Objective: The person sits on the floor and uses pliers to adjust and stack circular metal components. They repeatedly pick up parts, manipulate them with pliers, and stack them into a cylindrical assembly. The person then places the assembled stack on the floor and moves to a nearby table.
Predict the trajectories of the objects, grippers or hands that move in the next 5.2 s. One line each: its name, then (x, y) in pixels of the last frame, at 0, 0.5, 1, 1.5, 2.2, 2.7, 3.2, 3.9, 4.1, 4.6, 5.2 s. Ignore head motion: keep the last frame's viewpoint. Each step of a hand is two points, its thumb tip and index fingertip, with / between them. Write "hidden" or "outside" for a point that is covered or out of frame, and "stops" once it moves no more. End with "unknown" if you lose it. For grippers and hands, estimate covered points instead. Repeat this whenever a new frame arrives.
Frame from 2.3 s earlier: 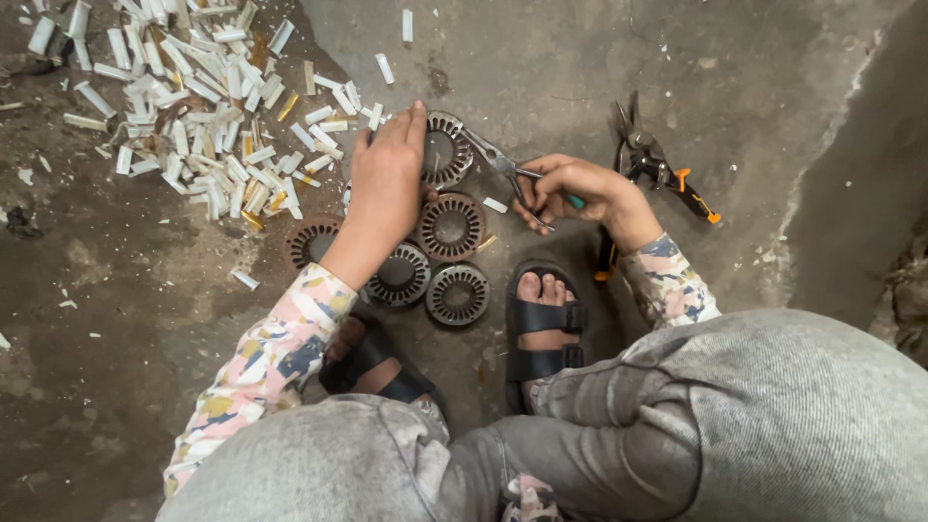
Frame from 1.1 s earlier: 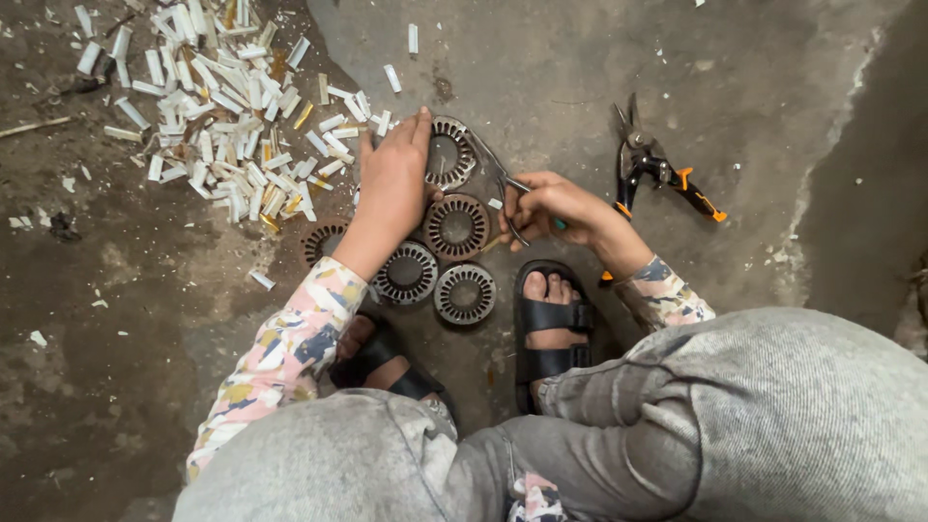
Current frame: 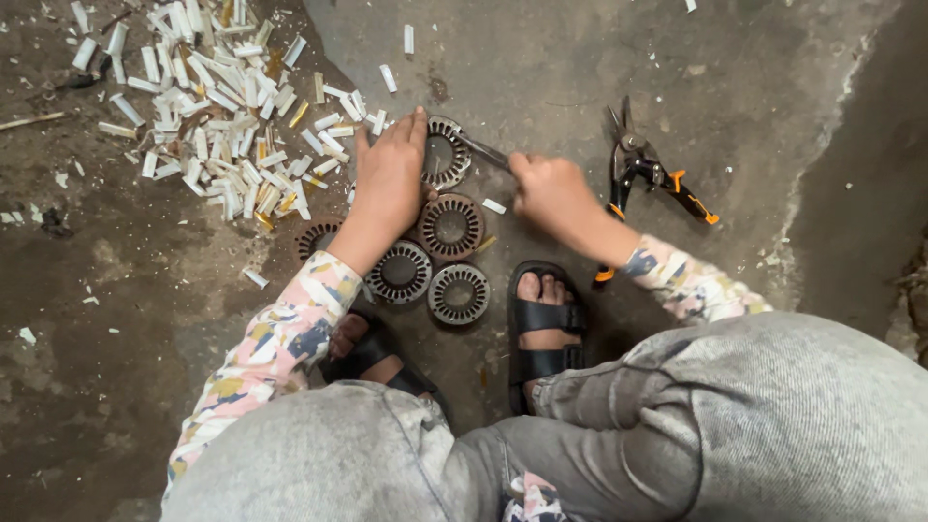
needle-nose pliers with a green grip: (500, 160) (493, 178) (489, 193) (514, 166) (500, 184) (516, 154) (524, 177) (492, 176) (503, 206) (488, 182) (483, 150)
left hand: (426, 192)/(417, 106) (428, 193)/(417, 105) (420, 190)/(424, 110) (422, 187)/(431, 109) (409, 178)/(447, 97) (412, 176)/(447, 97) (410, 178)/(447, 95) (412, 174)/(450, 103) (423, 130)/(457, 107) (413, 174)/(450, 109) (430, 183)/(433, 100)
right hand: (527, 188)/(518, 177) (507, 213)/(501, 208) (513, 225)/(506, 219) (551, 191)/(543, 179) (519, 219)/(515, 214) (542, 179)/(539, 166) (537, 215)/(516, 204) (499, 210)/(500, 216) (527, 227)/(524, 217) (508, 221)/(493, 212) (496, 188)/(486, 177)

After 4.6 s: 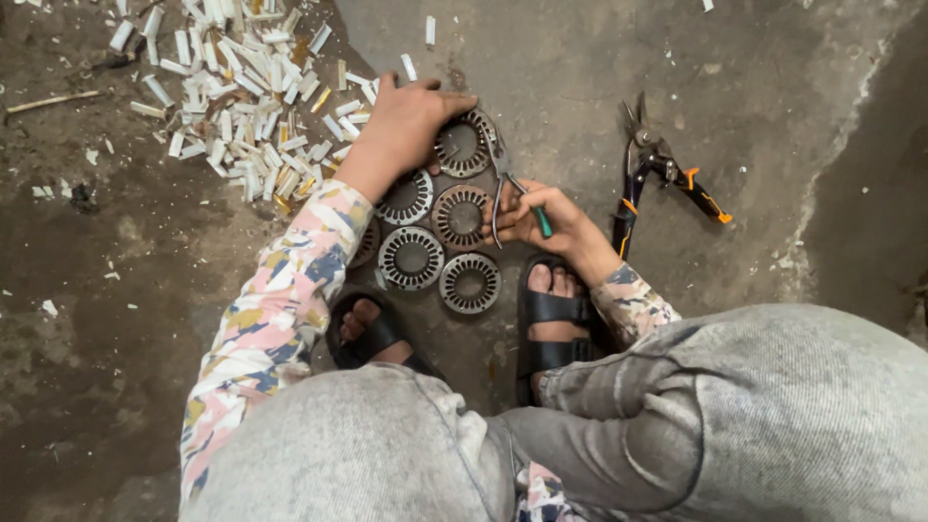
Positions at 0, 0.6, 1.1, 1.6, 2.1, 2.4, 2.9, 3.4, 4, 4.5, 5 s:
needle-nose pliers with a green grip: (503, 174) (500, 142) (501, 145) (499, 144) (500, 146) (501, 155) (502, 159) (539, 162) (533, 158) (562, 176) (532, 157)
left hand: (429, 165)/(469, 101) (446, 173)/(453, 91) (447, 172)/(453, 91) (447, 175)/(455, 93) (445, 178)/(454, 96) (443, 176)/(457, 100) (448, 171)/(460, 93) (448, 179)/(451, 90) (458, 169)/(452, 83) (450, 161)/(450, 83) (451, 163)/(450, 84)
right hand: (521, 213)/(507, 204) (511, 180)/(501, 169) (513, 181)/(505, 178) (512, 191)/(501, 175) (513, 177)/(499, 176) (506, 176)/(506, 177) (503, 179)/(506, 174) (527, 159)/(532, 145) (534, 173)/(538, 166) (544, 185)/(549, 174) (522, 178)/(529, 186)

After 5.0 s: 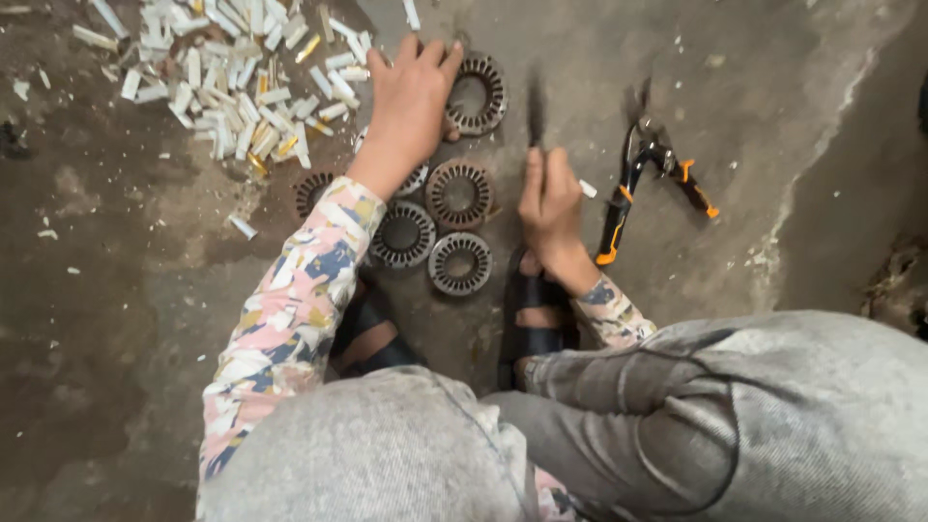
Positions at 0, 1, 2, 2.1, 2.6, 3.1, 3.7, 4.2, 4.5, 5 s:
needle-nose pliers with a green grip: (536, 133) (507, 141) (501, 139) (532, 133) (616, 103) (602, 147) (563, 164) (563, 163) (539, 170) (554, 163)
grey slotted stator ring: (468, 94) (472, 101) (473, 105) (474, 100) (485, 111) stops
left hand: (448, 133)/(456, 44) (441, 131)/(475, 53) (441, 135)/(473, 56) (445, 131)/(473, 51) (484, 135)/(479, 70) (568, 194)/(577, 191) (490, 171)/(464, 94) stops
right hand: (525, 155)/(530, 165) (520, 157)/(535, 172) (505, 152)/(526, 171) (527, 147)/(552, 169) (624, 130)/(617, 139) (586, 182)/(589, 185) (540, 143)/(543, 137) (547, 142)/(552, 153) (521, 155)/(526, 161) (541, 146)/(540, 162)

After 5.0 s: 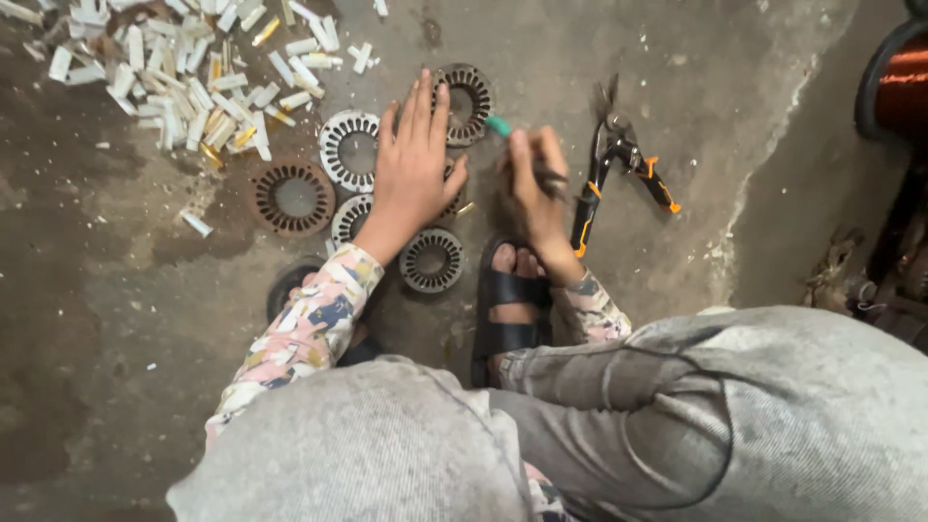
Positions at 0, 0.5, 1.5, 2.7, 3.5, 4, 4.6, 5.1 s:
needle-nose pliers with a green grip: (534, 162) (575, 186) (567, 158) stops
rusty brown slotted stator ring: (451, 200) (451, 200) (451, 200) (513, 124) (513, 119) (500, 117) (494, 122) (485, 199)
left hand: (463, 161)/(439, 86) (462, 164)/(439, 89) (430, 165)/(430, 155) (446, 179)/(447, 134) (445, 184)/(450, 135) (445, 180)/(449, 134) (444, 181)/(449, 133) (389, 150)/(408, 108)
right hand: (518, 144)/(517, 159) (564, 158)/(552, 163) (542, 183)/(542, 157) (567, 108)/(546, 108) (557, 108)/(548, 110) (532, 82)/(532, 108) (531, 86)/(533, 124) (483, 185)/(498, 207)

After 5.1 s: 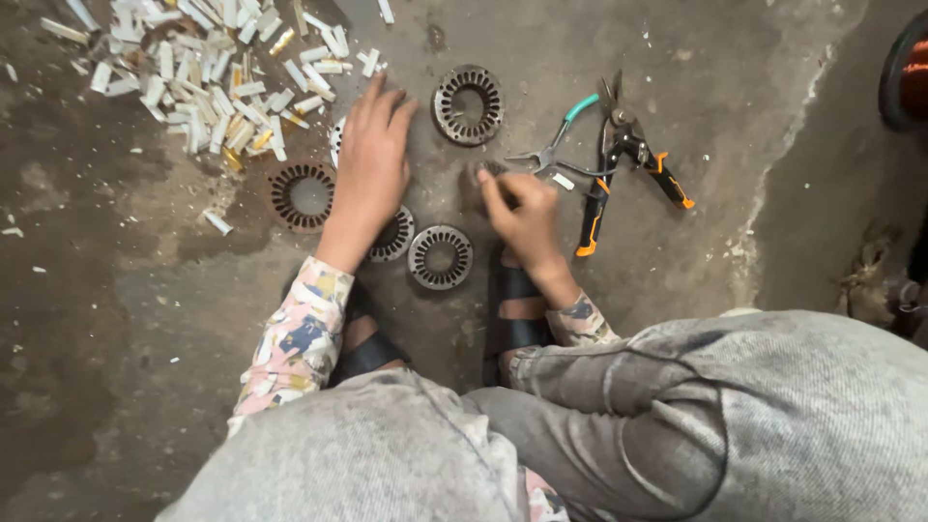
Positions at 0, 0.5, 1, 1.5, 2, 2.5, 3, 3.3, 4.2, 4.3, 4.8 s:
needle-nose pliers with a green grip: (552, 155) (552, 155) (552, 155) (549, 67) (467, 26) (484, 23) (457, 116) (444, 121) (440, 104) (439, 103) (434, 96)
grey slotted stator ring: (468, 104) (470, 106) (433, 64) (431, 65) (431, 65) (431, 65) (421, 71) (415, 76) (415, 87) stops
rusty brown slotted stator ring: (487, 188) (472, 214) (465, 227) stops
left hand: (394, 144)/(410, 102) (465, 93)/(467, 53) (400, 35)/(393, 39) (383, 28)/(367, 34) (504, 149)/(513, 143) (465, 113)/(471, 97) unknown
right hand: (485, 173)/(500, 196) (452, 215)/(475, 221) (579, 158)/(585, 128) (568, 160)/(577, 147) (502, 134)/(506, 128) (511, 157)/(500, 137) (471, 189)/(440, 175) (475, 199)/(435, 190) (481, 196)/(441, 183) (480, 193)/(441, 180) (479, 187)/(440, 177)

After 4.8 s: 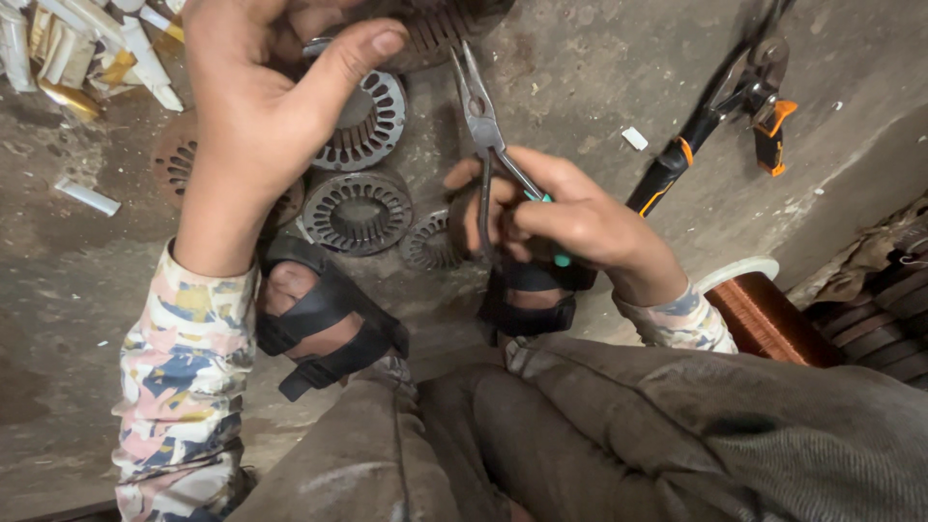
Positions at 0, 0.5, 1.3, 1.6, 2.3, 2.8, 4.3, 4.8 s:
needle-nose pliers with a green grip: (486, 142) (486, 138) (486, 140) (481, 152) (474, 134) (483, 133) (456, 140) (467, 147)
grey slotted stator ring: (435, 23) (439, 18) (431, 26) (414, 29) (423, 29) (438, 28) (407, 30) (430, 31)
left hand: (381, 36)/outside (379, 10)/(358, 18) (358, 4)/(335, 25) outside/(328, 20) (358, 4)/(337, 24) outside/(347, 18) outside/(334, 19) (359, 3)/(346, 24)
right hand: (523, 224)/(459, 177) (540, 232)/(475, 186) (532, 234)/(459, 187) (521, 238)/(449, 191) (517, 224)/(445, 179) (553, 211)/(474, 166) (496, 237)/(429, 177) (523, 234)/(464, 190)

